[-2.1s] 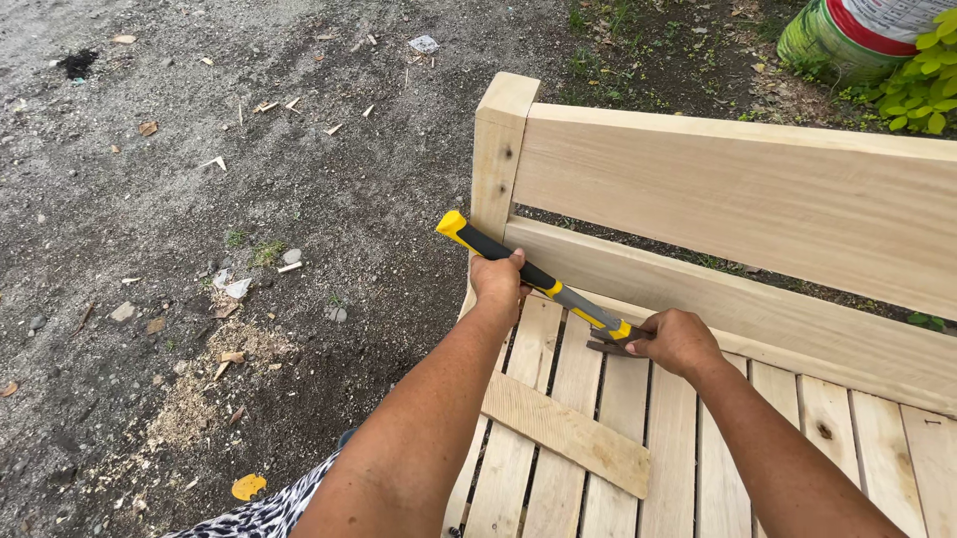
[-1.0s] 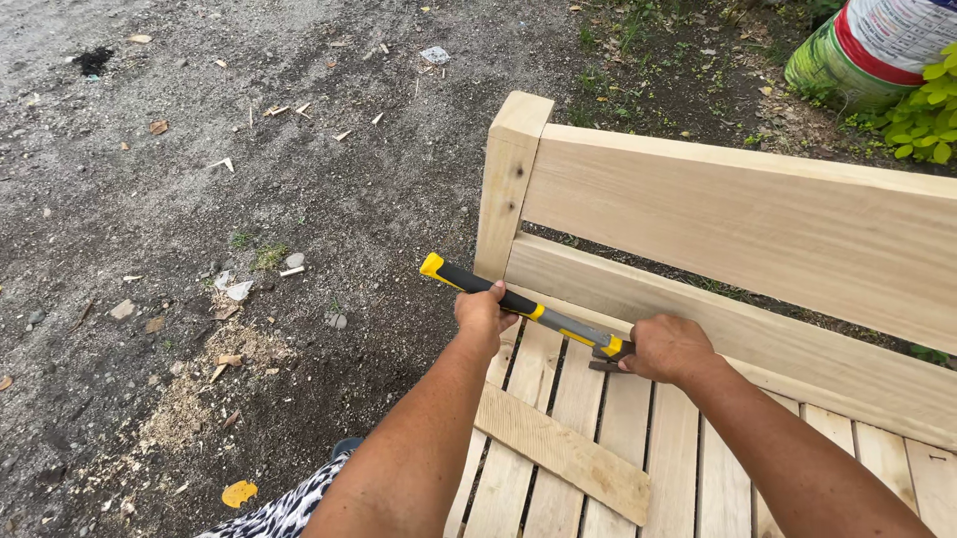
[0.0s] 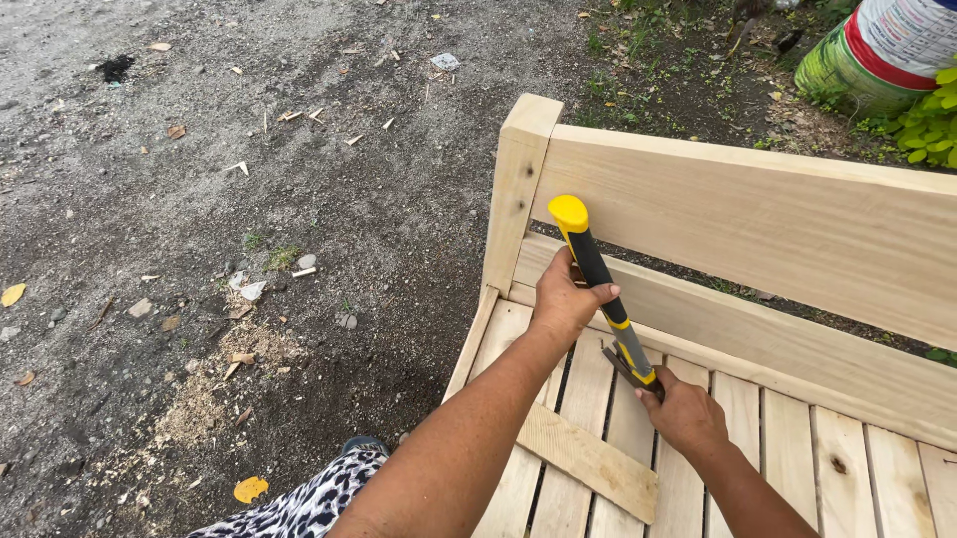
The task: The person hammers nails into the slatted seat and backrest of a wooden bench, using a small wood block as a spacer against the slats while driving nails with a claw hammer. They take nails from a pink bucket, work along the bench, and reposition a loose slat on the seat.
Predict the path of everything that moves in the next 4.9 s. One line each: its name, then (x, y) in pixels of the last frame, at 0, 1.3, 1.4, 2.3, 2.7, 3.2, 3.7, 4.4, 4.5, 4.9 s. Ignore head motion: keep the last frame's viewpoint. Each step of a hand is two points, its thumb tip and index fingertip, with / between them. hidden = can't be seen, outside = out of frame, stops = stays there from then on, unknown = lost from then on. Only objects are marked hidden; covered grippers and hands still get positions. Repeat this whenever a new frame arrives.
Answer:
yellow and black claw hammer: (613, 308) (592, 302) (593, 301) (559, 313) (561, 312) (607, 302) (565, 297) (565, 292) (571, 291) (624, 309)
left hand: (613, 290)/(590, 262) (599, 249)/(568, 227) (594, 247)/(561, 229) (513, 272)/(498, 272) (522, 265)/(506, 261) (598, 257)/(567, 241) (543, 247)/(516, 240) (545, 249)/(517, 242) (551, 243)/(524, 240) (645, 271)/(616, 246)
right hand: (639, 390)/(652, 375) (606, 398)/(612, 397) (618, 393)/(628, 383) (636, 376)/(649, 362) (624, 380)/(634, 372) (632, 383)/(649, 363) (614, 384)/(629, 375) (615, 369)/(628, 361) (620, 372)/(633, 363) (633, 374)/(651, 361)

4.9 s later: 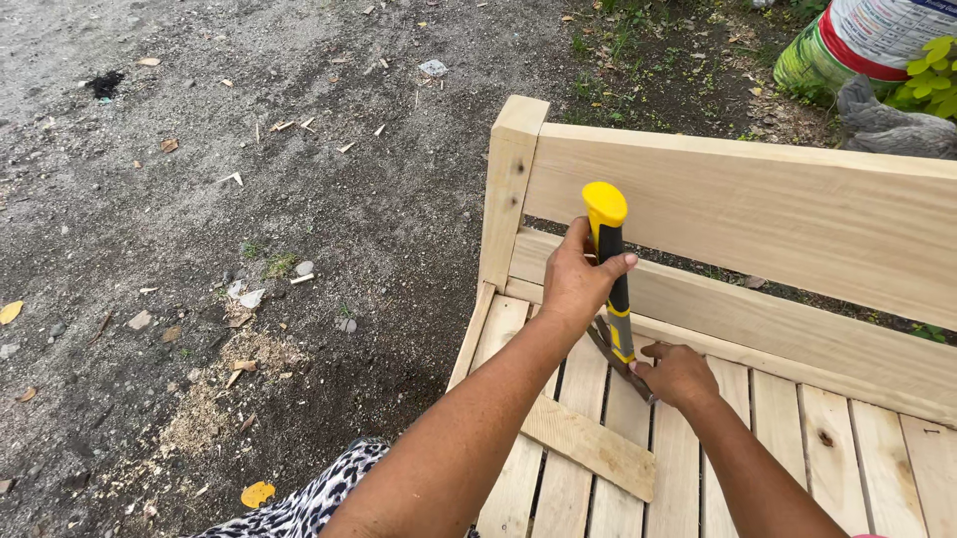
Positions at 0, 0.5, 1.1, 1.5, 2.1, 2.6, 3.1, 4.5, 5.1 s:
yellow and black claw hammer: (616, 299) (650, 313) (646, 308) (668, 304) (663, 315) (676, 311) (650, 294) (659, 311) (700, 333)
left hand: (634, 261)/(605, 237) (683, 309)/(666, 256) (674, 258)/(670, 216) (562, 352)/(553, 341) (545, 317)/(530, 306) (565, 342)/(530, 305) (547, 350)/(524, 301) (542, 333)/(534, 314) (565, 328)/(558, 299)
right hand: (628, 363)/(645, 350) (653, 311)/(625, 349) (645, 265)/(645, 272) (664, 286)/(667, 284) (689, 296)/(680, 301) (729, 287)/(729, 293) (699, 261)/(718, 260) (769, 254)/(798, 270) (844, 318)/(870, 327)

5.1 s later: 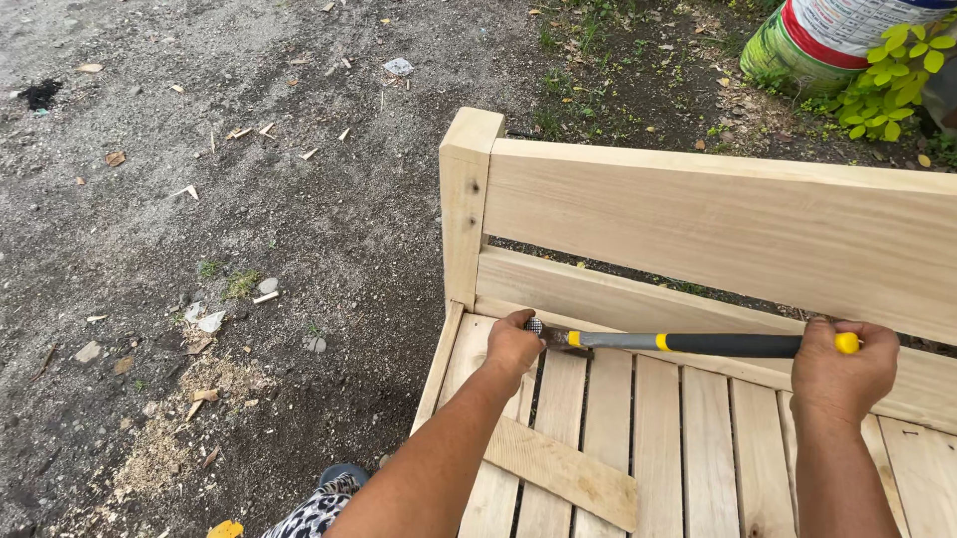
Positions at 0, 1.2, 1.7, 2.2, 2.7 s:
yellow and black claw hammer: (676, 342) (632, 306) (634, 344) (580, 418) (558, 426)
left hand: (540, 341)/(532, 310) (536, 361)/(529, 316) (620, 363)/(628, 335) (504, 414)/(515, 381) (508, 376)/(521, 367)
right hand: (819, 323)/(845, 332) (725, 240)/(759, 253) (767, 334)/(773, 347) (667, 449)/(652, 465) (542, 442)/(539, 428)

